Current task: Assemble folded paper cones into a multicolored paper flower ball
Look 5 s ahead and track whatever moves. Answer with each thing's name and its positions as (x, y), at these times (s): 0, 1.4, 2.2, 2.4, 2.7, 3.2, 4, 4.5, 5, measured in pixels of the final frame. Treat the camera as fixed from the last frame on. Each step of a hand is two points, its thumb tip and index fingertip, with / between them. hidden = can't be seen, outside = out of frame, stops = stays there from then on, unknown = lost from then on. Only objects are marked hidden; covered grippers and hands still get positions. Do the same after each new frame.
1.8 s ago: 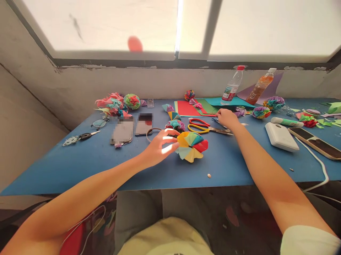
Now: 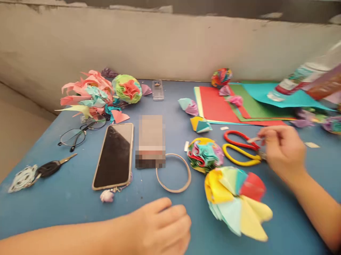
yellow, red and mint paper flower half: (237, 200) (237, 200) (235, 208) (232, 202) (236, 196) (235, 194) (240, 196) (237, 195) (230, 183)
green, purple and teal paper flower half: (205, 154) (208, 140) (258, 180) (250, 179) (255, 177) (250, 180) (251, 186) (243, 183) (233, 169)
left hand: (185, 246)/(186, 238) (220, 161)/(229, 135) (239, 235)/(210, 213) (251, 251)/(217, 178) (249, 231)/(220, 187) (239, 214)/(216, 205) (250, 231)/(226, 210) (250, 228)/(228, 230) (222, 182)/(214, 203)

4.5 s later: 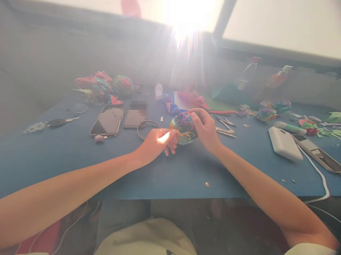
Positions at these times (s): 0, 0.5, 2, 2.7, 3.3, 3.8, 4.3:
yellow, red and mint paper flower half: (184, 134) (182, 131) (187, 137) (181, 139) (178, 140) (177, 137) (176, 137)
green, purple and teal paper flower half: (185, 123) (183, 121) (191, 121) (178, 125) (175, 123) (175, 121) (176, 120)
left hand: (180, 131)/(174, 145) (172, 121)/(168, 134) (181, 132)/(183, 113) (177, 129)/(182, 116) (171, 129)/(179, 116) (165, 129)/(175, 124) (172, 132)/(178, 126)
right hand: (193, 112)/(189, 114) (189, 111)/(185, 111) (206, 108)/(199, 97) (202, 117)/(192, 110) (183, 133)/(183, 135) (184, 129)/(183, 134) (184, 129)/(184, 134)

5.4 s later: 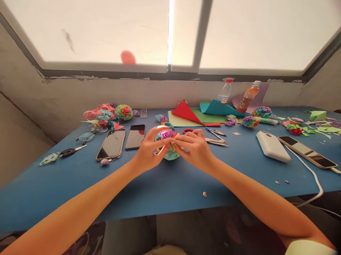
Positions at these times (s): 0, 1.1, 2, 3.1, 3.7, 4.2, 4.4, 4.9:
green, purple and teal paper flower half: (167, 137) (170, 143) (167, 148) (166, 144) (164, 144) (164, 145) (165, 145) (167, 142)
left hand: (167, 143)/(173, 139) (166, 153)/(173, 135) (163, 158)/(177, 149) (166, 152)/(172, 153) (166, 154)/(172, 152) (166, 155)/(170, 139) (167, 156)/(170, 139) (163, 151)/(165, 150)
right hand: (175, 144)/(174, 146) (186, 138)/(178, 138) (174, 167)/(171, 137) (180, 150)/(178, 148) (179, 149)/(177, 148) (178, 149)/(176, 148) (177, 150)/(177, 149) (177, 149)/(178, 150)

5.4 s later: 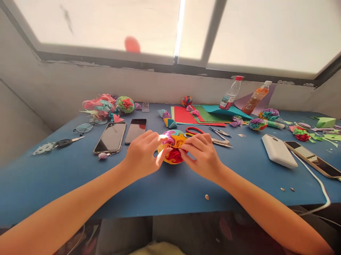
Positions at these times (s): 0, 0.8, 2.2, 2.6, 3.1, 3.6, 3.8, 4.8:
yellow, red and mint paper flower half: (173, 152) (172, 154) (170, 157) (172, 162) (166, 160) (166, 155) (172, 144) (173, 144)
green, purple and teal paper flower half: (171, 136) (170, 137) (179, 140) (179, 150) (174, 144) (172, 141) (179, 138) (184, 139)
thin roll of tape: (150, 141) (150, 141) (150, 141) (150, 141) (150, 141) (150, 141) (150, 141) (148, 125)
left hand: (166, 146)/(166, 144) (171, 147)/(167, 148) (158, 137)/(171, 136) (165, 149)/(177, 137) (160, 136)/(174, 136) (162, 135)/(172, 131) (155, 122)/(157, 118) (154, 134)/(153, 137)
right hand: (181, 147)/(181, 150) (179, 151)/(177, 155) (178, 178)/(184, 127) (174, 182)/(176, 139) (184, 169)/(181, 146) (177, 167)/(176, 152) (176, 154)/(177, 146) (186, 146)/(184, 147)

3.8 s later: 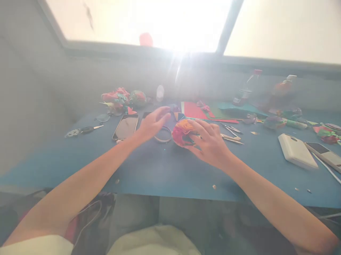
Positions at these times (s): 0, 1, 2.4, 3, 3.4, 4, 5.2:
thin roll of tape: (163, 135) (160, 117) (182, 135) (174, 135) (171, 131) (171, 132) (153, 116)
short white strip of tape: hidden hidden hidden hidden hidden (192, 144) (180, 181)
left hand: (167, 114)/(169, 110) (166, 125)/(164, 127) (185, 142)/(185, 146) (184, 146)/(186, 146) (184, 146)/(187, 142) (183, 143)/(183, 139) (160, 120)/(162, 129)
right hand: (186, 145)/(187, 138) (196, 137)/(194, 138) (200, 144)/(200, 145) (190, 143)/(191, 138) (192, 142)/(195, 135) (194, 150)/(201, 156) (186, 171)/(189, 187)

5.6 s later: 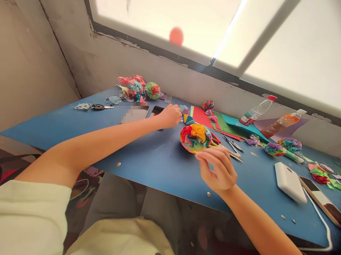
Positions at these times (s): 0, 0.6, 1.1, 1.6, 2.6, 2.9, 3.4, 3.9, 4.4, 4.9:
yellow, red and mint paper flower half: (194, 139) (195, 141) (190, 140) (188, 141) (188, 148) (187, 149) (189, 150) (192, 150) (193, 154) (193, 154)
green, purple and teal paper flower half: (207, 136) (205, 135) (199, 133) (195, 131) (192, 132) (192, 133) (192, 133) (192, 133) (193, 136) (194, 137)
short white strip of tape: (197, 156) (215, 135) (209, 137) (201, 141) (201, 142) (199, 144) (202, 143) (205, 143) hidden hidden
left hand: (182, 119)/(179, 120) (202, 140)/(207, 126) (195, 135)/(199, 123) (198, 142)/(202, 125) (203, 137)/(194, 124) (203, 139)/(192, 129) (202, 139)/(192, 127) (203, 140)/(192, 127) (205, 142)/(196, 129) (206, 144)/(200, 127)
right hand: (201, 154)/(198, 156) (211, 139)/(214, 133) (211, 140)/(212, 137) (202, 147)/(203, 141) (202, 144)/(202, 141) (201, 145)/(202, 144) (199, 147)/(196, 143) (205, 144)/(206, 140) (200, 147)/(206, 144) (199, 144)/(205, 143)

